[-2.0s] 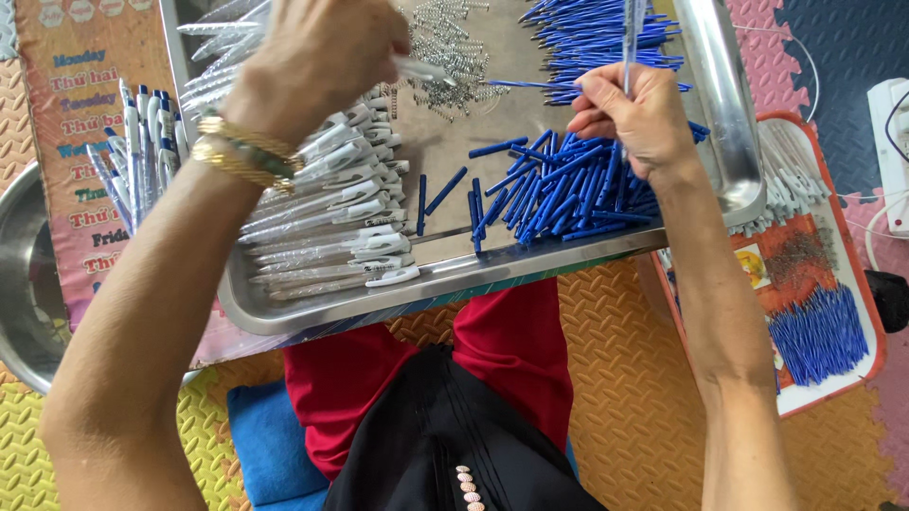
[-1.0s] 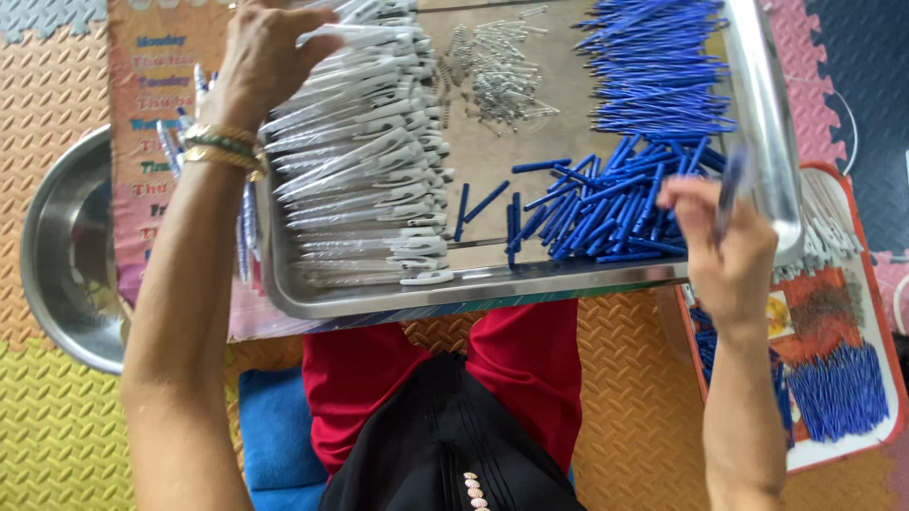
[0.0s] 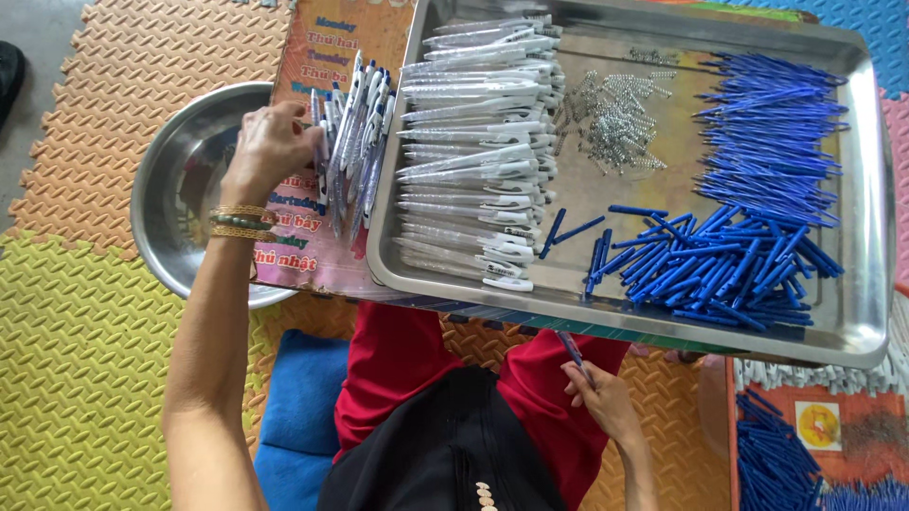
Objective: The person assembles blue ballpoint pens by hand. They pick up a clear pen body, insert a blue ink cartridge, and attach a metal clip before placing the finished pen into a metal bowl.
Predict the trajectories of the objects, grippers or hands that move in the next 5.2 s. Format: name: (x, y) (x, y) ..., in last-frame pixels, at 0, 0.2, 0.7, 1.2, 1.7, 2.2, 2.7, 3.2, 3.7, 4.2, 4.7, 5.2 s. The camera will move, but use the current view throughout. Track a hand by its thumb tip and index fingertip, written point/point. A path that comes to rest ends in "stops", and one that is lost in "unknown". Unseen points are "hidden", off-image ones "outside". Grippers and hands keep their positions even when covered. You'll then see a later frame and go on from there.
clear pen with blue cap: (578, 361) (579, 360) (577, 357) (582, 343) (641, 310) (715, 352) (667, 374) (672, 389) (716, 408) (708, 253) (682, 232) (673, 219)
clear pen body with white clip: (320, 149) (323, 148) (297, 153) (441, 299) (544, 366) (527, 327) (532, 334) (535, 336) (538, 334) (551, 322) (530, 320) (553, 251)
blue plastic plunger tube: hidden hidden hidden (530, 334) (557, 304) (580, 279) (580, 277) (583, 278) (598, 275) (620, 283) (633, 259) hidden
left hand: (314, 137)/(312, 134) (321, 141)/(320, 152) (303, 139)/(304, 140) (446, 295)/(423, 283) (503, 368)/(541, 347) (529, 325)/(553, 308) (538, 331)/(563, 304) (544, 336)/(560, 300) (548, 333)/(566, 297) (562, 315)/(590, 294) (543, 309)/(572, 296) (577, 262)/(580, 246)
right hand: (567, 370)/(562, 376) (566, 368)/(561, 374) (567, 370)/(561, 369) (537, 357)/(538, 309) (600, 328)/(589, 337) (721, 345)/(648, 342) (577, 331)/(596, 337) (576, 328)/(593, 341) (652, 372)/(618, 358) (647, 261)/(615, 275) (654, 242)/(642, 254) (640, 237)/(605, 234)

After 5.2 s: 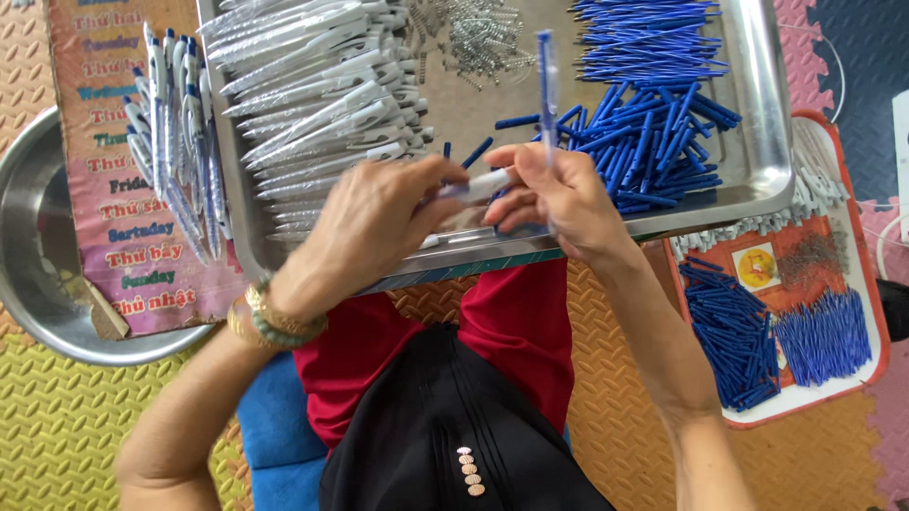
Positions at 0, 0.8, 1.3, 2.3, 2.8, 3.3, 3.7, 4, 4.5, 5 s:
clear pen with blue cap: (548, 121) (647, 30) (635, 21) (683, 21) (717, 87) (756, 186) (606, 283) (597, 286) (567, 302) (570, 311)
clear pen body with white clip: (438, 196) (434, 32) (398, 0) hidden hidden hidden hidden hidden hidden hidden
thin blue ink refill: hidden (561, 58) (578, 43) hidden hidden hidden hidden hidden hidden hidden
clear pen body with white clip: hidden hidden hidden hidden (162, 143) (105, 129) (392, 266) (424, 279) (438, 288) (447, 287)
blue plastic plunger tube: hidden hidden hidden hidden hidden (62, 37) (395, 175) (442, 206) (468, 216) (475, 220)
left hand: (459, 203)/(460, 183) (463, 41)/(460, 27) (405, 5)/outside (344, 99)/(325, 31) (155, 111)/(135, 97) (125, 145)/(120, 130) (394, 260)/(417, 220) (430, 275)/(445, 241) (435, 279)/(457, 249) (438, 273)/(464, 251)
right hand: (518, 152)/(489, 159) (593, 51)/(581, 56) (597, 44)/(593, 44) (694, 44)/(678, 20) (693, 95)/(686, 73) (721, 185)/(669, 166) (516, 262)/(527, 258) (518, 279)/(514, 278) (471, 282)/(484, 280) (465, 286)/(480, 287)

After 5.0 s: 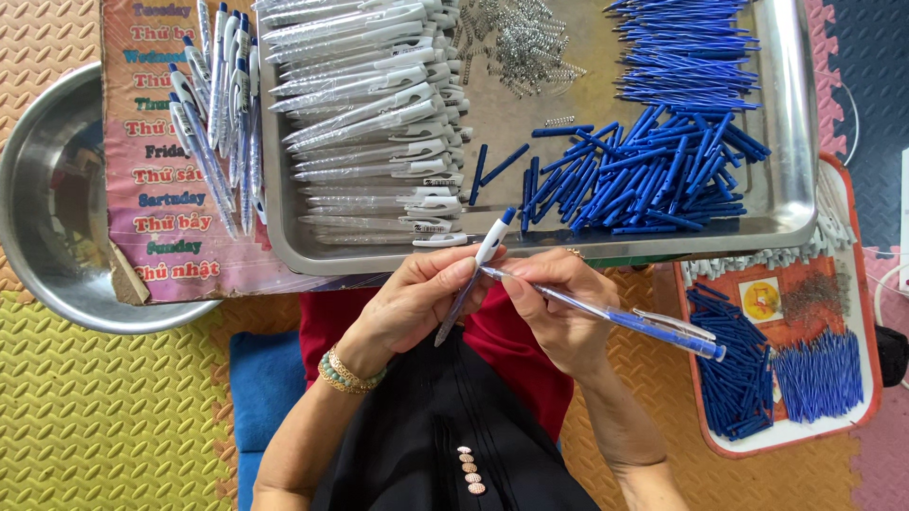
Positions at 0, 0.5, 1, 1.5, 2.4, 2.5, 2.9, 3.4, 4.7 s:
clear pen with blue cap: (604, 311) (606, 324) (524, 368) (593, 218) (577, 137) (583, 136) (585, 133) (627, 60) (746, 44)
clear pen body with white clip: (472, 280) (472, 284) (464, 274) (469, 289) (453, 287) (448, 277) (456, 174) (443, 56) hidden
blue plastic plunger tube: (508, 216) (507, 217) (498, 204) (523, 235) (545, 188) hidden hidden hidden hidden
thin blue ink refill: hidden hidden hidden hidden hidden hidden hidden (541, 89) (692, 66)
left hand: (467, 264)/(492, 246) (468, 263)/(493, 247) (468, 262)/(484, 242) (476, 271)/(504, 246) (468, 266)/(498, 245) (468, 259)/(497, 239) (488, 183)/(483, 176) (487, 54)/(483, 65) (386, 19)/outside
right hand: (501, 277)/(515, 280) (502, 283)/(519, 284) (477, 299)/(473, 293) (524, 233)/(506, 229) (572, 164)/(569, 171) (572, 163)/(580, 153) (548, 144)/(506, 160) (567, 92)/(552, 90) (722, 56)/(708, 53)

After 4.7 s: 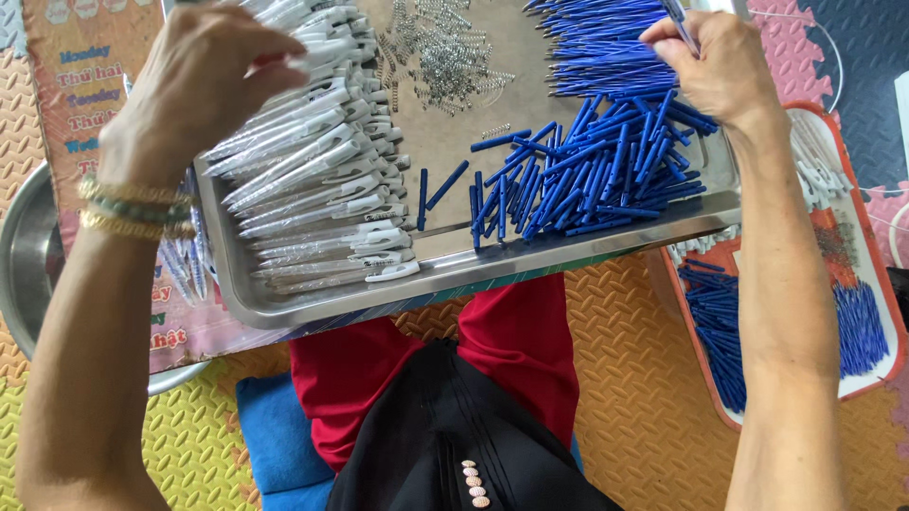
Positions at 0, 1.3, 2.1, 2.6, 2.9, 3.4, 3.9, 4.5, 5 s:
clear pen with blue cap: (680, 24) (661, 273) (654, 289) (671, 330) (602, 327) (556, 313) (549, 320) (533, 362) (555, 199)
thin blue ink refill: (635, 53) (605, 71) stops
clear pen body with white clip: hidden hidden (163, 262) (137, 305) (386, 301) (432, 301) (432, 304) (435, 293) (436, 296)
blue plastic plunger tube: hidden hidden (129, 191) (280, 206) (398, 218) (443, 228) (447, 229) (449, 222) (470, 238)
left hand: (302, 75)/(301, 53) (249, 184)/(229, 145) (149, 212)/(139, 238) (116, 270)/(121, 230) (381, 279)/(408, 241) (419, 278)/(449, 264) (421, 278)/(450, 264) (435, 276)/(450, 248) (435, 282)/(460, 255)
right hand: (659, 40)/(644, 39) (609, 252)/(596, 244) (607, 278)/(591, 267) (657, 338)/(582, 318) (525, 307)/(522, 314) (464, 298)/(481, 297) (451, 299)/(472, 298) (443, 306)/(451, 309) (482, 241)/(461, 231)

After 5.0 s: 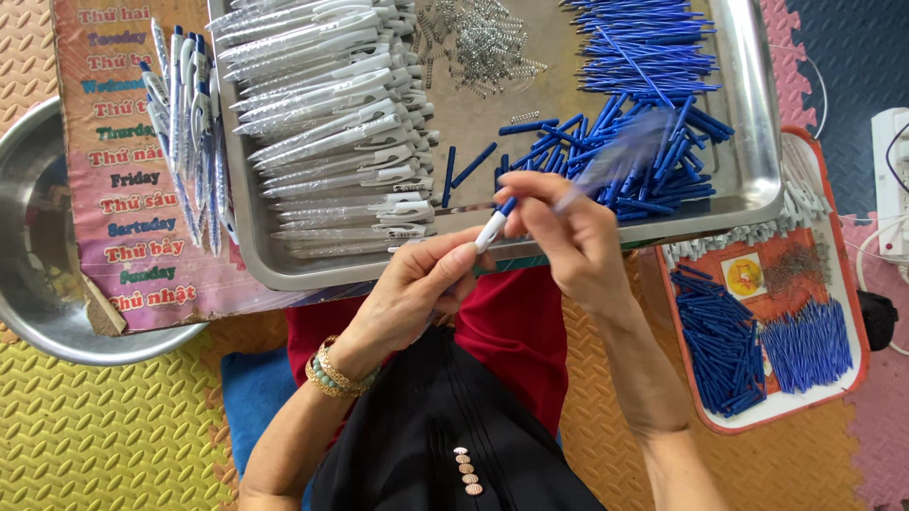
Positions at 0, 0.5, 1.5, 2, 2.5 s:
clear pen with blue cap: (604, 168) (646, 73) (640, 102) (597, 79) (640, 54)
clear pen body with white clip: (463, 264) (459, 268) (429, 205) (457, 121) (433, 69)
blue plastic plunger tube: (507, 206) (540, 177) hidden hidden hidden
left hand: (465, 249)/(488, 226) (469, 251)/(493, 229) (465, 202)/(445, 205) (507, 137)/(488, 135) (486, 73)/(478, 83)
right hand: (527, 204)/(504, 195) (581, 131)/(563, 157) (634, 138)/(635, 146) (556, 109)/(523, 128) (587, 95)/(575, 103)

